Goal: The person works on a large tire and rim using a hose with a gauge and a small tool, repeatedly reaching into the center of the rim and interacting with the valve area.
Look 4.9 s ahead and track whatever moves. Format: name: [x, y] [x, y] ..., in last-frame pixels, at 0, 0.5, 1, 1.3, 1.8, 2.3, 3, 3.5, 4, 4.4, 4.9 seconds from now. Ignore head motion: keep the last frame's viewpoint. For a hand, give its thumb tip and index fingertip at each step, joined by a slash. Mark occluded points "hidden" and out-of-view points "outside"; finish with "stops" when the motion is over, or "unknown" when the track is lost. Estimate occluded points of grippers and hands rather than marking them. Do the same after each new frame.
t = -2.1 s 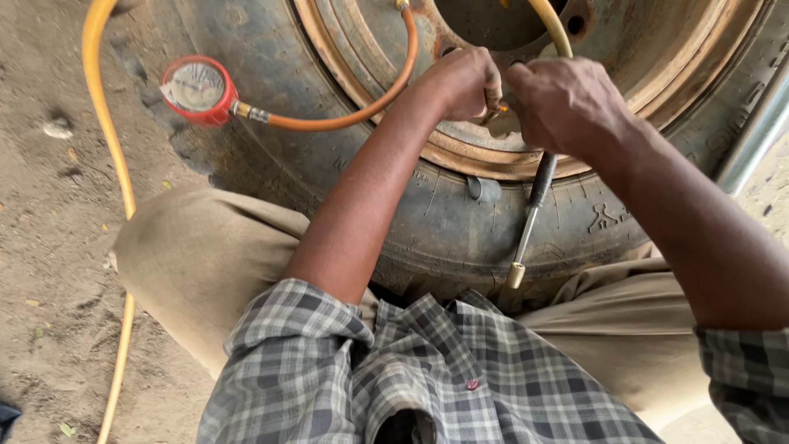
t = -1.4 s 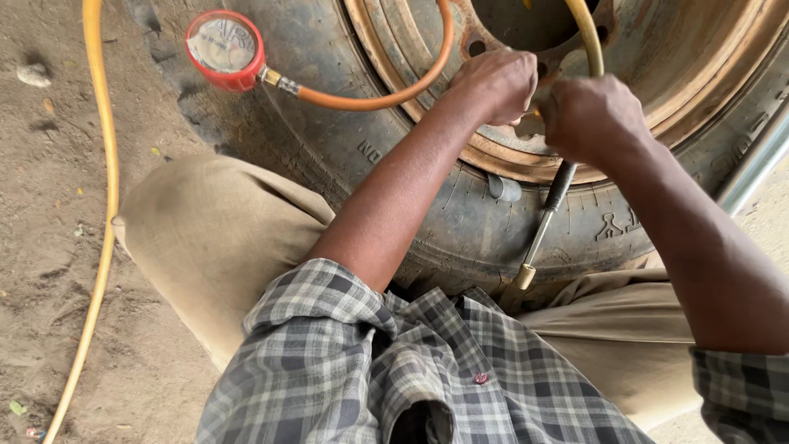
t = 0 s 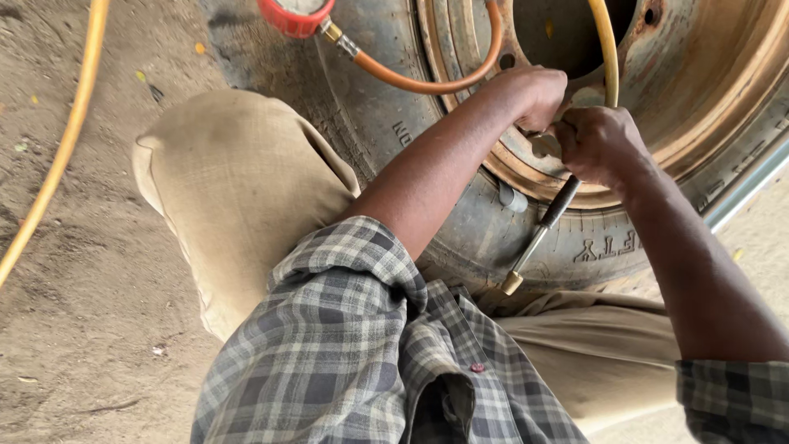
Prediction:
small orange-handled valve tool: hidden hidden [566, 125] [553, 128] [558, 125] [532, 132] [517, 138] [540, 132] [540, 134] [536, 133] [560, 127]
yellow air hose with metal chuck: [611, 76] [611, 73] [609, 60] [606, 69] [611, 74] [588, 74] [572, 84] [587, 83] [591, 84] [594, 87] [606, 93]
left hand: [526, 121]/[526, 120] [526, 122]/[527, 119] [529, 122]/[530, 111] [532, 124]/[532, 112] [535, 129]/[537, 116] [511, 129]/[517, 127] [496, 137]/[501, 134] [515, 146]/[516, 134] [512, 141]/[512, 136] [510, 145]/[511, 137] [511, 144]/[520, 139]
right hand: [554, 124]/[552, 135] [558, 133]/[546, 125] [577, 102]/[578, 134] [544, 137]/[570, 127] [552, 132]/[550, 122] [522, 151]/[541, 139] [524, 140]/[525, 135] [543, 138]/[544, 121] [550, 133]/[549, 131] [550, 123]/[558, 117] [550, 125]/[563, 109]

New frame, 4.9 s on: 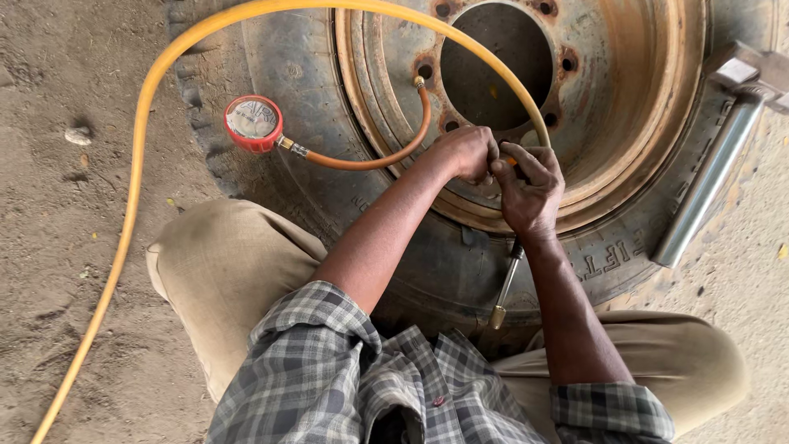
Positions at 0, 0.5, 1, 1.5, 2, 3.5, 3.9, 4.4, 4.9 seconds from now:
yellow air hose with metal chuck: [540, 125] [547, 133] [543, 121] [548, 121] [546, 130] [546, 143] [547, 137] [549, 129] [555, 132]
left hand: [482, 184]/[489, 177] [488, 167]/[481, 166] [499, 175]/[503, 167] [491, 162]/[503, 159] [500, 170]/[494, 166] [504, 159]/[501, 138] [504, 158]/[501, 148] [504, 159]/[507, 150] [511, 165]/[507, 151]
right hand: [500, 162]/[507, 146] [510, 161]/[514, 148] [511, 159]/[514, 143] [511, 150]/[519, 153] [513, 152]/[512, 150] [519, 155]/[516, 150] [520, 150]/[518, 148] [521, 153]/[514, 143] [512, 147]/[512, 143]

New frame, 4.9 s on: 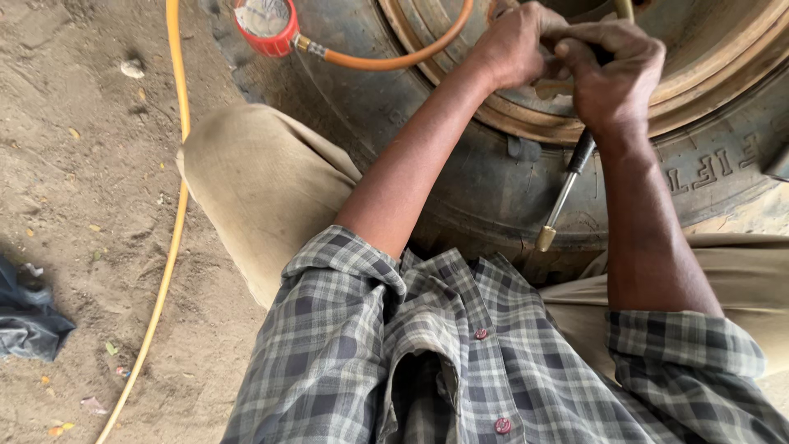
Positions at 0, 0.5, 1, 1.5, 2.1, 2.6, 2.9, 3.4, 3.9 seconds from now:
small orange-handled valve tool: [562, 55] [562, 60] [557, 61] [556, 58] [576, 44] [573, 46] [572, 44] [569, 50] [577, 45]
yellow air hose with metal chuck: [624, 9] [620, 2] [613, 5] [608, 7] [610, 0] [608, 1] [608, 2] outside outside
right hand: [564, 39]/[563, 34] [568, 41]/[572, 24] [568, 44]/[566, 34] [566, 54]/[566, 34] [576, 54]/[570, 33] [590, 51]/[571, 32] [588, 50]/[571, 32] [588, 44]/[589, 20] [596, 33]/[605, 16]

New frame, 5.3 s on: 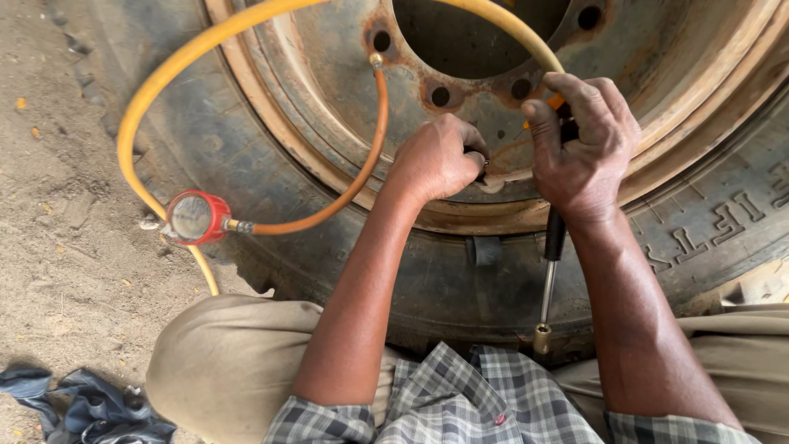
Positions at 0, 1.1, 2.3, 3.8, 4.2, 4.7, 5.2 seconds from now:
small orange-handled valve tool: [552, 105] [531, 115] [513, 137] hidden hidden hidden hidden
yellow air hose with metal chuck: [540, 51] [548, 64] [557, 75] [499, 71] [512, 63] [504, 70] [507, 75]
left hand: [475, 163]/[486, 157] [474, 162]/[488, 160] [487, 164]/[490, 159] [510, 138]/[515, 127] [505, 131]/[511, 124] stops
right hand: [531, 104]/[550, 85] [510, 122]/[530, 100] [482, 146]/[515, 128] [489, 130]/[494, 125] [491, 125]/[498, 124] [491, 130]/[500, 127] [488, 130]/[488, 125]

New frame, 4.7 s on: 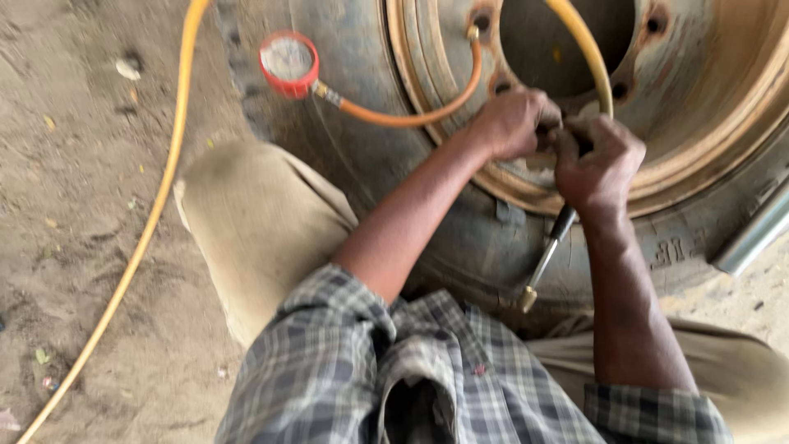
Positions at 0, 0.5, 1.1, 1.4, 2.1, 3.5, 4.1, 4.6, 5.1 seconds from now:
yellow air hose with metal chuck: [603, 86] [605, 91] [605, 93] [604, 90] [611, 68] [620, 72] [615, 65] [615, 62] [624, 55]
left hand: [548, 136]/[551, 135] [547, 141]/[550, 136] [549, 137]/[561, 123] [540, 132]/[554, 128] [560, 131]/[549, 127] [559, 132]/[562, 127] [565, 133]/[563, 119] [546, 141]/[549, 135] [556, 131]/[558, 128]
right hand: [563, 129]/[572, 129] [561, 128]/[565, 123] [569, 124]/[577, 131] [564, 122]/[572, 128] [569, 118]/[569, 116] [576, 118]/[585, 119] [574, 120]/[575, 111] [549, 158]/[577, 145] [576, 127]/[580, 134]

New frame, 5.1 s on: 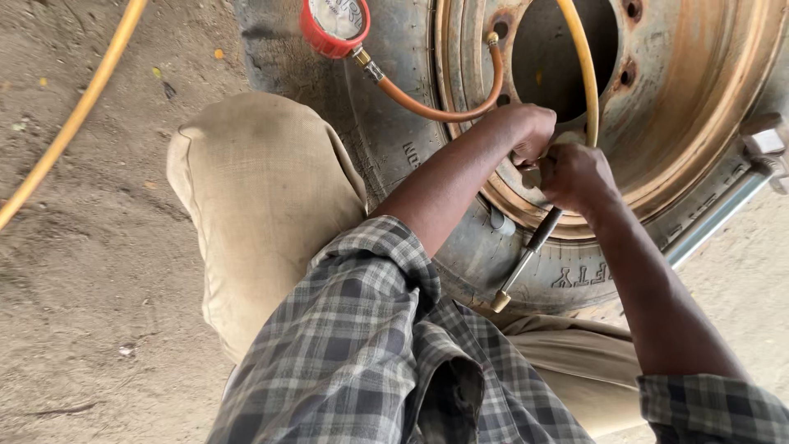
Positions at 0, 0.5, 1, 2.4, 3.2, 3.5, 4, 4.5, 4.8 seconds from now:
yellow air hose with metal chuck: [592, 113] [592, 109] [593, 110] [593, 100] [589, 110] [586, 87] [588, 100] [579, 99] [586, 93]
left hand: [518, 159]/[518, 157] [523, 155]/[518, 153] [526, 155]/[522, 152] [529, 156]/[527, 149] [529, 159]/[528, 150] [533, 159]/[533, 149] stops
right hand: [543, 160]/[542, 167] [545, 164]/[541, 163] [552, 167]/[537, 160] [546, 168]/[548, 160] [553, 173]/[538, 156] [547, 161]/[547, 157] [554, 161]/[552, 167] [551, 169]/[544, 159] [569, 153]/[566, 157]

